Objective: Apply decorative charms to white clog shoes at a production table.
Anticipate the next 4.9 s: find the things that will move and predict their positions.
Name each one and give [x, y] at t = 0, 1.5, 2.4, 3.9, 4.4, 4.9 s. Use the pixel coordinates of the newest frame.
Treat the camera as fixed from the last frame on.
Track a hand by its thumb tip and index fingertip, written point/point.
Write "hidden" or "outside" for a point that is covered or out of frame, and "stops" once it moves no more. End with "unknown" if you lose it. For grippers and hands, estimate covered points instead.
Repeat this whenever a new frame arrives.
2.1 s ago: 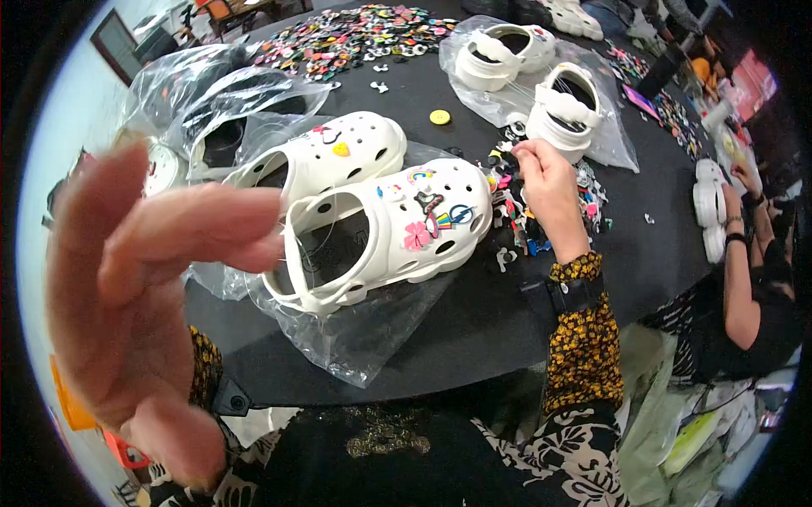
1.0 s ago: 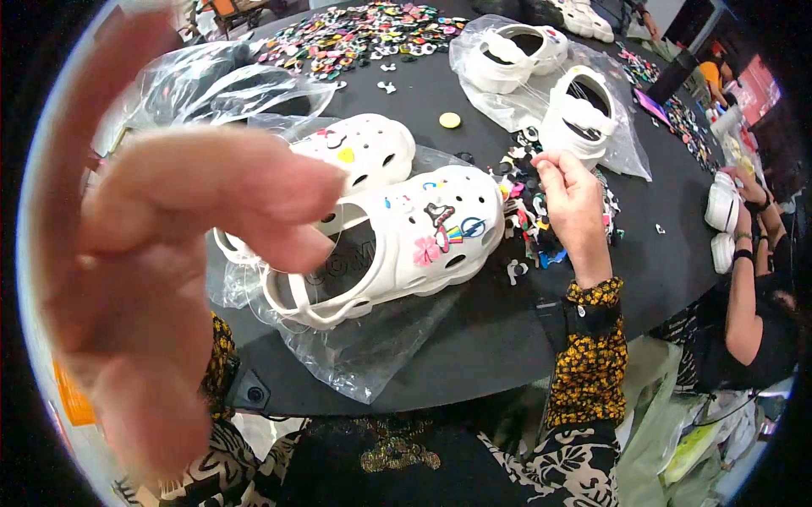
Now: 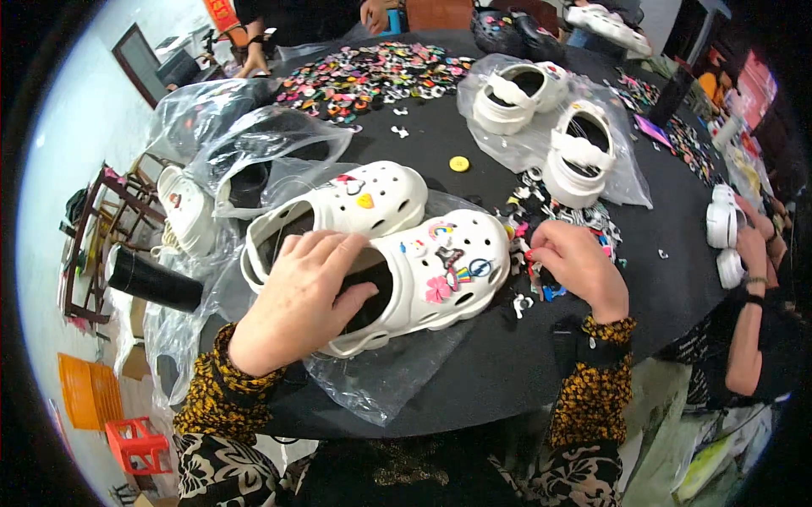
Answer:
white clog with cat and yellow charms: [343, 208] [328, 207] [318, 206] [321, 207] [329, 200] [323, 201]
red strawberry charm: hidden [369, 191] [353, 207] [349, 213] [350, 211] [344, 217]
left hand: [362, 291]/[364, 243] [343, 241]/[335, 245] [345, 241]/[335, 247] [344, 240]/[339, 243] [341, 227]/[351, 236] [341, 238]/[354, 242]
right hand: [535, 254]/[538, 247] [375, 199]/[371, 176] [368, 204]/[370, 197] [369, 215]/[364, 207] [386, 220]/[360, 212] [376, 229]/[359, 223]

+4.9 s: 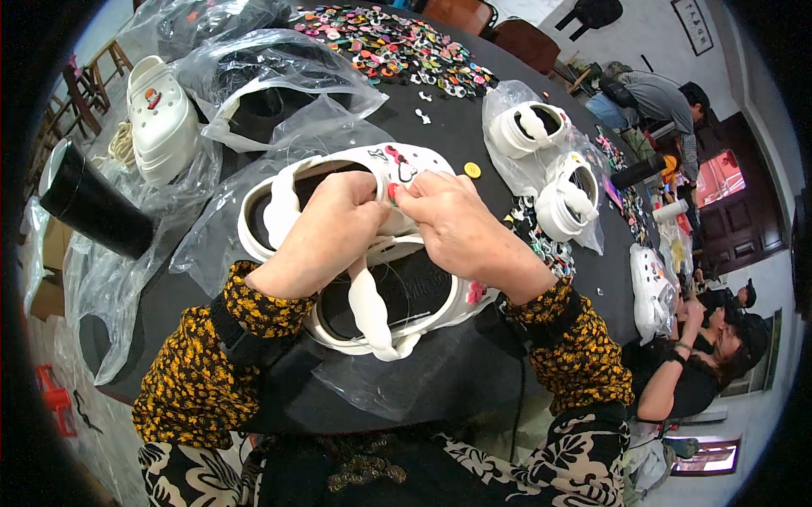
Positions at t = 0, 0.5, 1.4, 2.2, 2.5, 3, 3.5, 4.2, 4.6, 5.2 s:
white clog with cat and yellow charms: [368, 165] [359, 168] [379, 178] [375, 183] stops
white clog with rainbow charms: [406, 292] [406, 292] [406, 292] [406, 292] [406, 292] [423, 262] [421, 249] [417, 261] [422, 258] [422, 257]
left hand: [380, 211]/[390, 219] [379, 215]/[378, 227] [383, 194]/[367, 204] [331, 257]/[353, 202] [406, 300]/[439, 268] [433, 312]/[405, 296] [431, 310]/[397, 301] [410, 296]/[389, 291] [409, 257]/[417, 254] [419, 240]/[430, 238]
right hand: [418, 213]/[397, 200] [408, 212]/[397, 211] [490, 198]/[475, 179] [522, 219]/[510, 199] [509, 234]/[499, 220] [502, 262]/[497, 243] [463, 284]/[468, 260] [431, 271]/[443, 247] [429, 261]/[443, 245] [436, 259]/[448, 245]

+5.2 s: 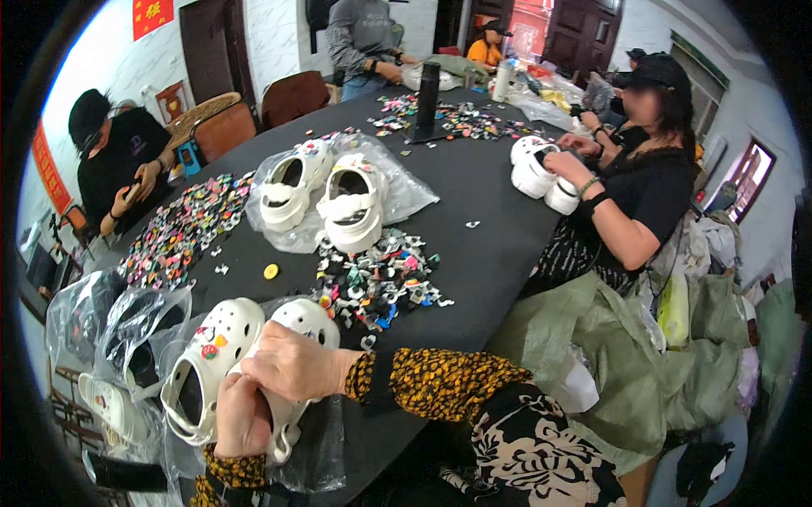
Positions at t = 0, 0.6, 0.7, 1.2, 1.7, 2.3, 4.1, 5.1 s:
left hand: [256, 370]/[264, 360] [263, 366]/[272, 351] [266, 364]/[278, 357] [276, 375]/[289, 375] [289, 406]/[276, 415] [291, 409]/[279, 416] unknown
right hand: [260, 379]/[254, 367] [265, 366]/[256, 358] [267, 307]/[260, 301] [336, 266]/[344, 266] [352, 282]/[353, 275] [280, 291]/[266, 279] [671, 442]/[672, 476] [663, 506]/outside

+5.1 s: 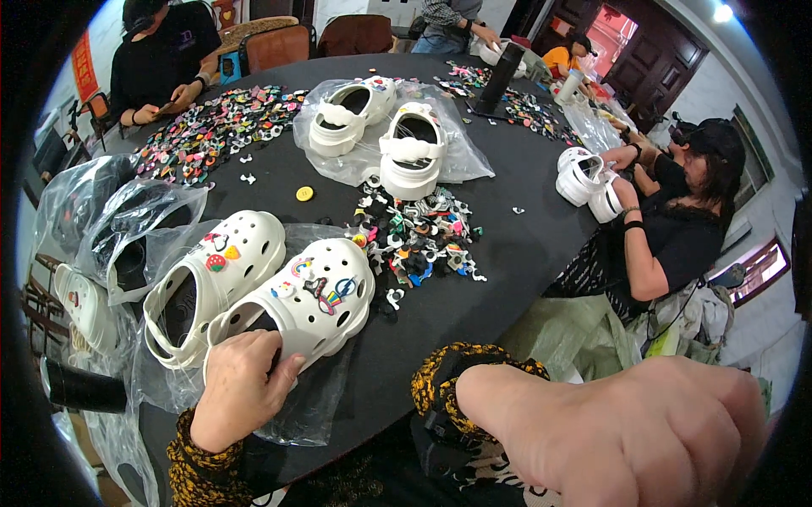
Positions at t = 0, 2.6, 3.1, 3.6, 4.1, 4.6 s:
white clog with rainbow charms: [298, 314] [289, 319] [289, 319] [289, 319] [304, 311] [308, 297]
pink flower charm: hidden hidden hidden hidden [317, 198] [315, 270]
left hand: [298, 360]/[272, 364] outside/[110, 120] unknown

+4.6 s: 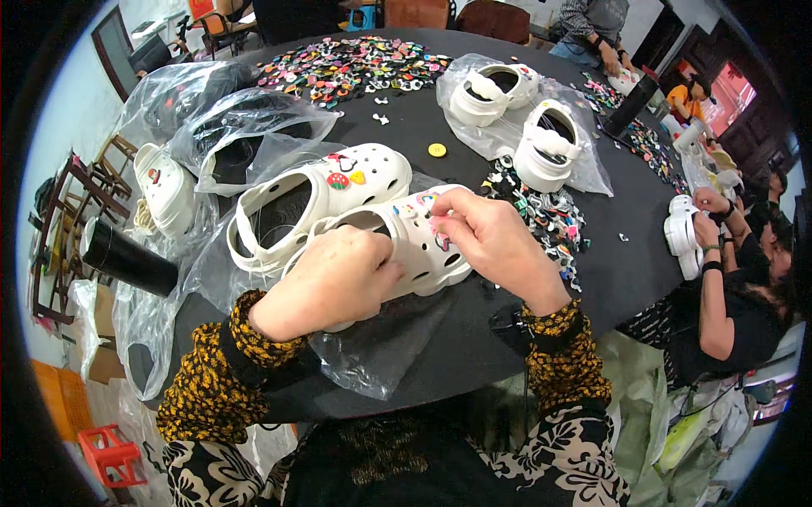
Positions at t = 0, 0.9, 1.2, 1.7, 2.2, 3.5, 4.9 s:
pink flower charm: [439, 222] [444, 231] [429, 243] [430, 246] [432, 242] [427, 239] [418, 244]
left hand: [397, 272]/[373, 273] [403, 273]/[380, 270] [404, 271]/[379, 269] [404, 271]/[376, 270] [402, 271]/[375, 270] [409, 231]/[417, 232] [425, 236]/[433, 228]
right hand: [444, 221]/[439, 213] [454, 227]/[452, 218] [445, 245]/[445, 234] [447, 252]/[443, 238] [447, 247]/[448, 235] [443, 247]/[444, 241] [435, 284]/[439, 254]

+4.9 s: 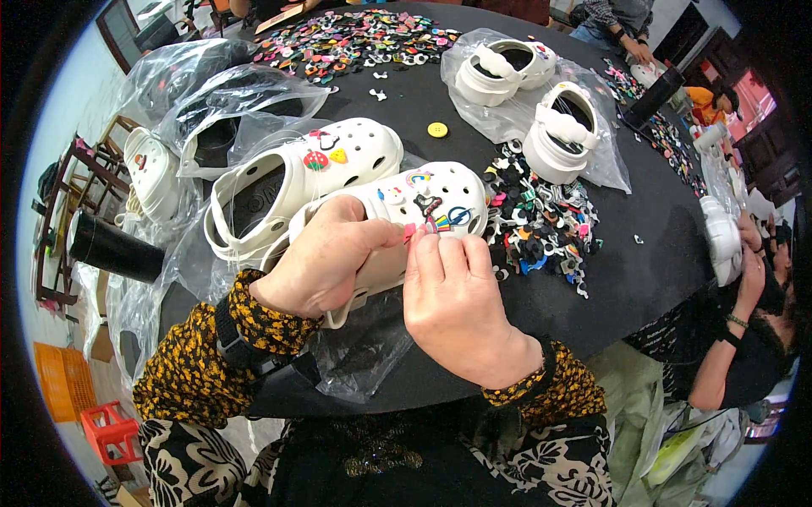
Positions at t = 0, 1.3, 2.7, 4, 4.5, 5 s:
white clog with cat and yellow charms: [307, 176] [307, 176] [309, 168] [217, 151] [303, 201] [301, 207]
white clog with rainbow charms: [387, 228] [393, 230] [377, 238] [292, 186] [379, 267] [377, 264]
red strawberry charm: [316, 160] [316, 160] [316, 160] hidden [324, 193] [319, 188]
pink flower charm: [410, 233] [417, 239] [414, 237] [254, 170] [425, 267] [418, 264]
left hand: [409, 230]/[422, 220] [405, 235]/[414, 233] [278, 231]/[269, 189] [211, 201]/[224, 181] [306, 262]/[282, 247] [186, 234]/[183, 217]
right hand: [420, 283]/[427, 249] [421, 289]/[423, 261] [480, 171]/[472, 162] [467, 177]/[466, 163] [474, 191]/[472, 172] [507, 169]/[504, 169]

